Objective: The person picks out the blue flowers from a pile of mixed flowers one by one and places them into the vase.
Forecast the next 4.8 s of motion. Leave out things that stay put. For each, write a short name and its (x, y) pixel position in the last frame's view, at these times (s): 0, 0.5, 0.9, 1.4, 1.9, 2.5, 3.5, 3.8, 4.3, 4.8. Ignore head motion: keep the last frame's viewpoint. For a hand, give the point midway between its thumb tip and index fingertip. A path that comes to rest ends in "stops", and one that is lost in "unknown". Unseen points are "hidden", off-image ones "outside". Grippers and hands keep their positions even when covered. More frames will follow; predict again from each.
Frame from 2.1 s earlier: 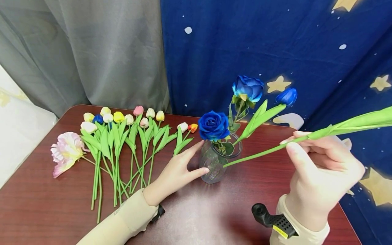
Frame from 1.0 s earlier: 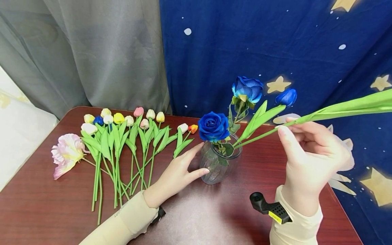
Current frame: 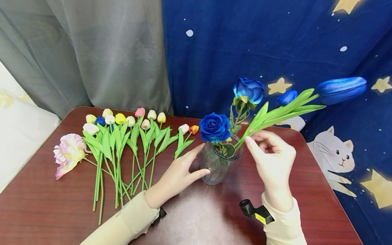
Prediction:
blue tulip: (285, 113) (274, 116) (275, 121) (273, 125) (269, 128) stops
right hand: (247, 137) (241, 141) (241, 142) (242, 146) (241, 146) (239, 153) (233, 155) stops

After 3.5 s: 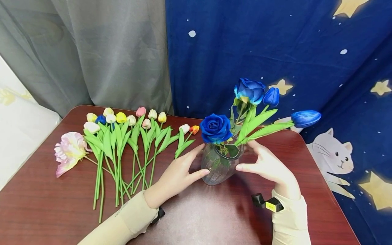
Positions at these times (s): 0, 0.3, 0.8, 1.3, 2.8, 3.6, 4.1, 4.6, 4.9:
white tulip: (115, 150) (115, 150) (115, 150) (115, 150) (115, 150) (116, 147) (117, 144) (131, 142) (138, 145)
left hand: (203, 158) (199, 160) (185, 162) (161, 159) (109, 155) (107, 164) (113, 160) (124, 158) (130, 163)

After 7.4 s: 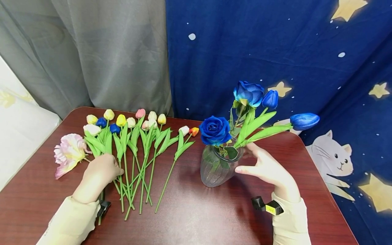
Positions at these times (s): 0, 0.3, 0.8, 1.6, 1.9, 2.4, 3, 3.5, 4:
blue tulip: (119, 149) (119, 149) (119, 149) (117, 143) (119, 138) (130, 132) (144, 127) (158, 124) (177, 127)
left hand: (114, 174) (114, 175) (114, 174) (108, 166) (110, 161) (121, 156) (136, 153) (149, 154) (165, 164)
right hand: (234, 158) (234, 158) (233, 158) (233, 158) (233, 157) (234, 158) (241, 156) (262, 152) (262, 160)

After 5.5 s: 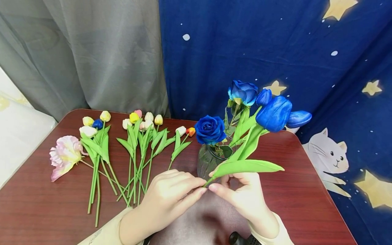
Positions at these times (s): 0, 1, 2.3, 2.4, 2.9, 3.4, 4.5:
blue tulip: (236, 158) (240, 154) (326, 146) (334, 148) (353, 161) (333, 152) (266, 133)
left hand: (202, 189) (201, 184) (202, 161) stops
right hand: (209, 182) (212, 173) (271, 155) (277, 154) (301, 151) (284, 148) (235, 148)

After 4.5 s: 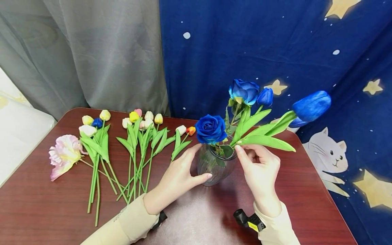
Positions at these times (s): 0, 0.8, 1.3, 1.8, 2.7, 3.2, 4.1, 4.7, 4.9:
blue tulip: (266, 133) (255, 127) (262, 134) (262, 146) (266, 145) stops
right hand: (236, 148) (227, 150) (231, 152) (232, 151) (231, 158) (231, 155) stops

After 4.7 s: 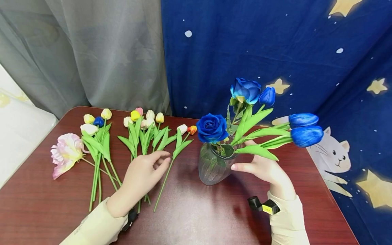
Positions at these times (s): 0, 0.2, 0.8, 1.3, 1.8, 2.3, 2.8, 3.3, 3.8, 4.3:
white tulip: (99, 154) (99, 154) (99, 154) (99, 154) (99, 154) (100, 148) (117, 147) (128, 148) (129, 151) (129, 151)
left hand: (165, 158) (154, 157) (114, 161) (106, 168) (106, 170) (106, 172) (108, 168) (117, 170) (119, 172) (120, 172)

